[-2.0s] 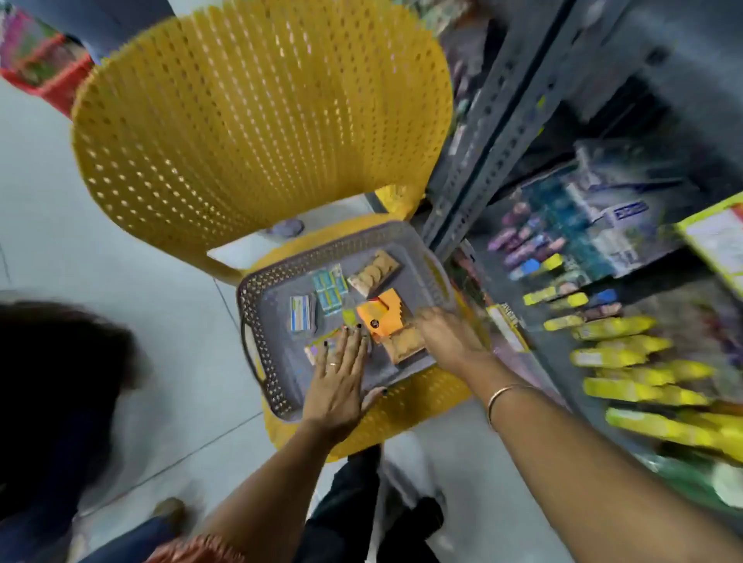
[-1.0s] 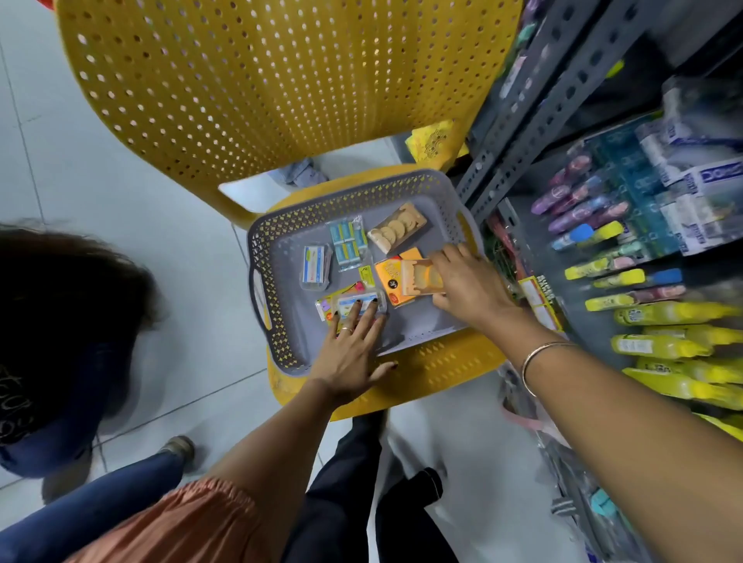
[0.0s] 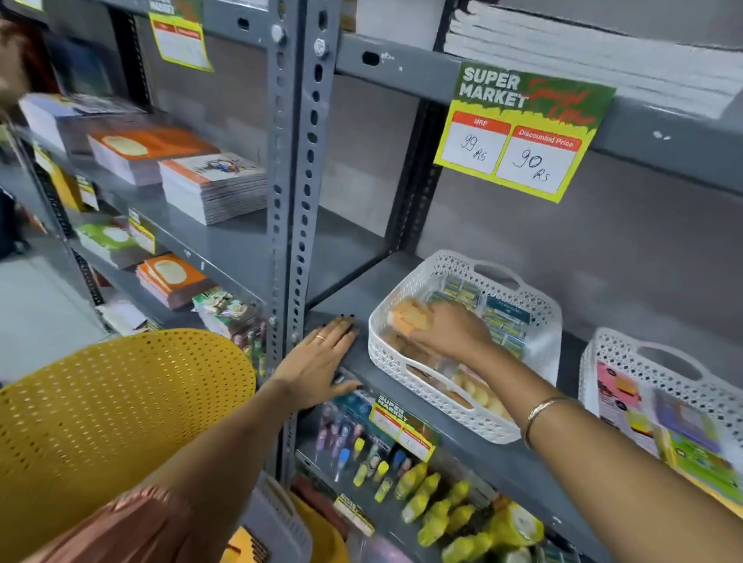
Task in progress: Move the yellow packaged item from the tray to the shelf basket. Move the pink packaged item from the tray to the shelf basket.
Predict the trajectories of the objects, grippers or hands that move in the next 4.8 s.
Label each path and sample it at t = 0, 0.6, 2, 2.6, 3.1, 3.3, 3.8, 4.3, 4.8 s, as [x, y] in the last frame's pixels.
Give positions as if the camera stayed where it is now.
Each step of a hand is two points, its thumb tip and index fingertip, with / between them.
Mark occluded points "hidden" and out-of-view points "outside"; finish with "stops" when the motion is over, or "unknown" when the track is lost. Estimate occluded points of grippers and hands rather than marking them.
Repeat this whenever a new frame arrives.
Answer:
yellow biscuit-shaped eraser pack: [412, 317] [407, 338] hidden hidden hidden [413, 340] stops
pinkish-brown round biscuit eraser pack: [217, 519] [217, 519] [217, 519] [217, 524] [220, 445] [221, 377] [449, 314] [479, 379] [477, 382]
left hand: [364, 380]/[354, 324] [369, 379]/[361, 329] outside outside outside/[207, 551] [254, 532]/[234, 479] [355, 383]/[350, 322] [361, 383]/[352, 325] [361, 384]/[355, 328]
right hand: [403, 331]/[422, 319] [414, 351]/[404, 317] [247, 532]/[236, 513] [233, 513]/[214, 500] [227, 453]/[232, 421] [228, 391]/[238, 356] [422, 327]/[456, 319] [461, 394]/[470, 358] [462, 398]/[463, 368]

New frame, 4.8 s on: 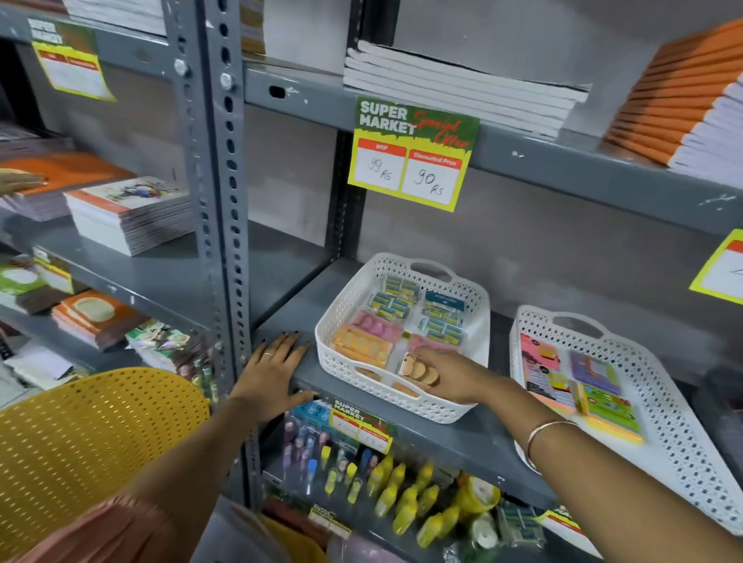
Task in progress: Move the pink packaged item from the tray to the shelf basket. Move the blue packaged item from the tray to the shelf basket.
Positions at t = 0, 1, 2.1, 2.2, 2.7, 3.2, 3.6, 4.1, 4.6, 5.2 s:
clear plastic case with blue label: outside outside outside outside [225, 437] [546, 308] outside outside outside outside
left hand: [316, 393]/[304, 340] outside outside outside outside/[197, 530] [474, 392]/[426, 347] outside outside outside/[736, 516] outside
right hand: [409, 389]/[409, 361] outside outside outside [243, 442]/[235, 409] [536, 327]/[537, 296] outside outside outside outside

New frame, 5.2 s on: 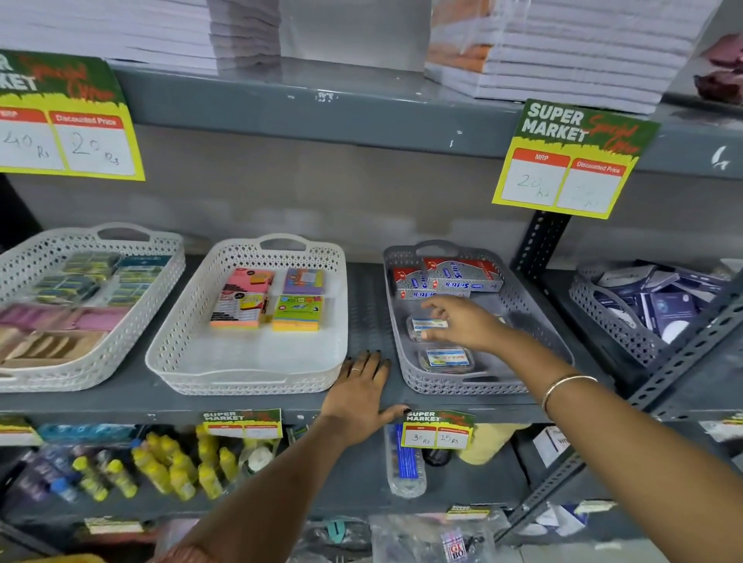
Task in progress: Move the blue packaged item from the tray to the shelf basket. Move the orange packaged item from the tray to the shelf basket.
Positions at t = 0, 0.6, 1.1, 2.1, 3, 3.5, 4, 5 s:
orange sticky note pack: outside outside outside outside outside outside [143, 262] [217, 350]
left hand: [406, 402]/[387, 355] [116, 508]/[102, 465] outside outside outside outside [131, 421]/[137, 384] [185, 406]/[175, 357]
right hand: [423, 336]/[422, 307] [35, 361]/[37, 333] outside outside outside outside [159, 291]/[177, 238] [227, 371]/[232, 334]

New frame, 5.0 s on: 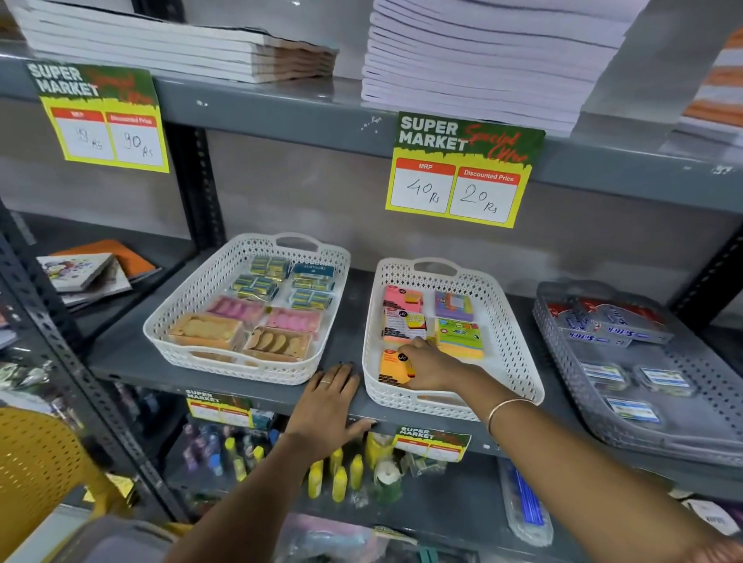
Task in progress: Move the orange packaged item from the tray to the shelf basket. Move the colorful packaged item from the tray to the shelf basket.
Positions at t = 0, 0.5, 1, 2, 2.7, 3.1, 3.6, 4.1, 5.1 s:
colorful yellow and pink sticky note pack: outside outside outside outside outside [41, 529] [291, 271] [461, 347] [460, 375]
left hand: [374, 415]/[358, 366] [374, 414]/[358, 366] [245, 518]/[226, 479] outside outside outside [278, 399]/[251, 353] [382, 397]/[355, 347] [379, 405]/[362, 358]
right hand: [402, 387]/[399, 350] [398, 371]/[401, 337] [219, 302]/[225, 294] outside outside [77, 535]/[62, 477] [292, 300]/[301, 252] [461, 376]/[468, 330] [469, 396]/[457, 355]

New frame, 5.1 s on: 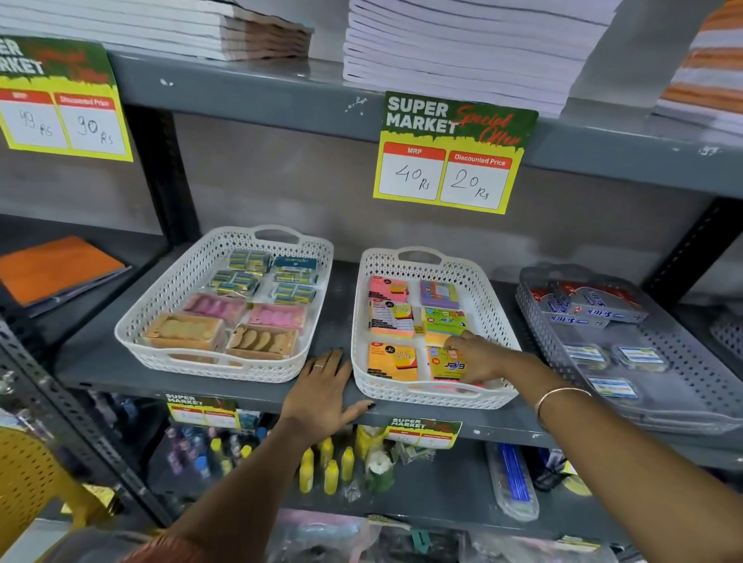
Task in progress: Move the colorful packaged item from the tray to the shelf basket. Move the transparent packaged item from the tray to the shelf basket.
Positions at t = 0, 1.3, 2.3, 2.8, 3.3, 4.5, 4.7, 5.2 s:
clear plastic case with blue label: outside outside outside outside [153, 294] [667, 381] [665, 388] [672, 392]
left hand: [369, 398]/[350, 351] outside outside outside [153, 407]/[114, 387] [571, 430]/[541, 381] stops
right hand: [458, 384]/[444, 343] outside outside outside [149, 320]/[155, 294] [664, 393]/[652, 368] [663, 399]/[643, 373] [669, 404]/[648, 374]

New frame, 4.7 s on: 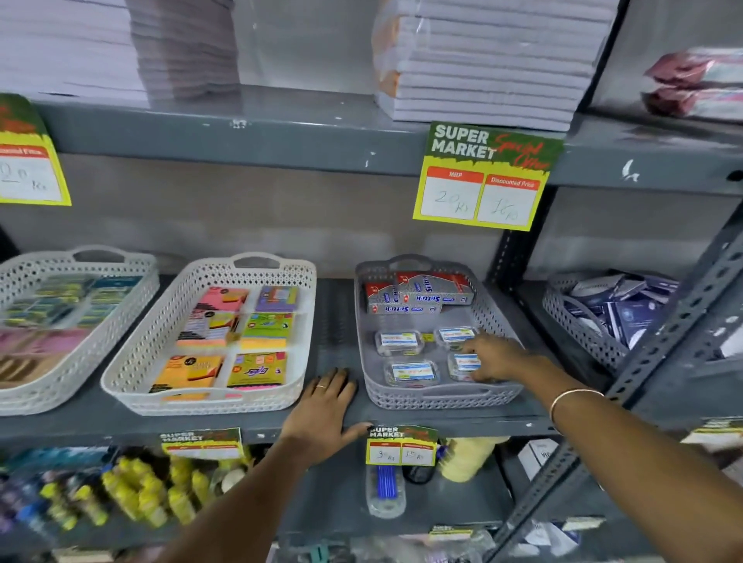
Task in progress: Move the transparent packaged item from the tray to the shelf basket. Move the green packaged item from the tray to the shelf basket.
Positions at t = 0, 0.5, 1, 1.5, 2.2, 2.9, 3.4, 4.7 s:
left hand: [369, 420]/[353, 375] [370, 421]/[353, 376] [350, 442]/[342, 395] [43, 561]/[31, 505] outside outside outside outside
right hand: [468, 375]/[459, 352] [472, 379]/[462, 352] [371, 331]/[375, 312] [6, 351]/[14, 329] outside outside outside outside

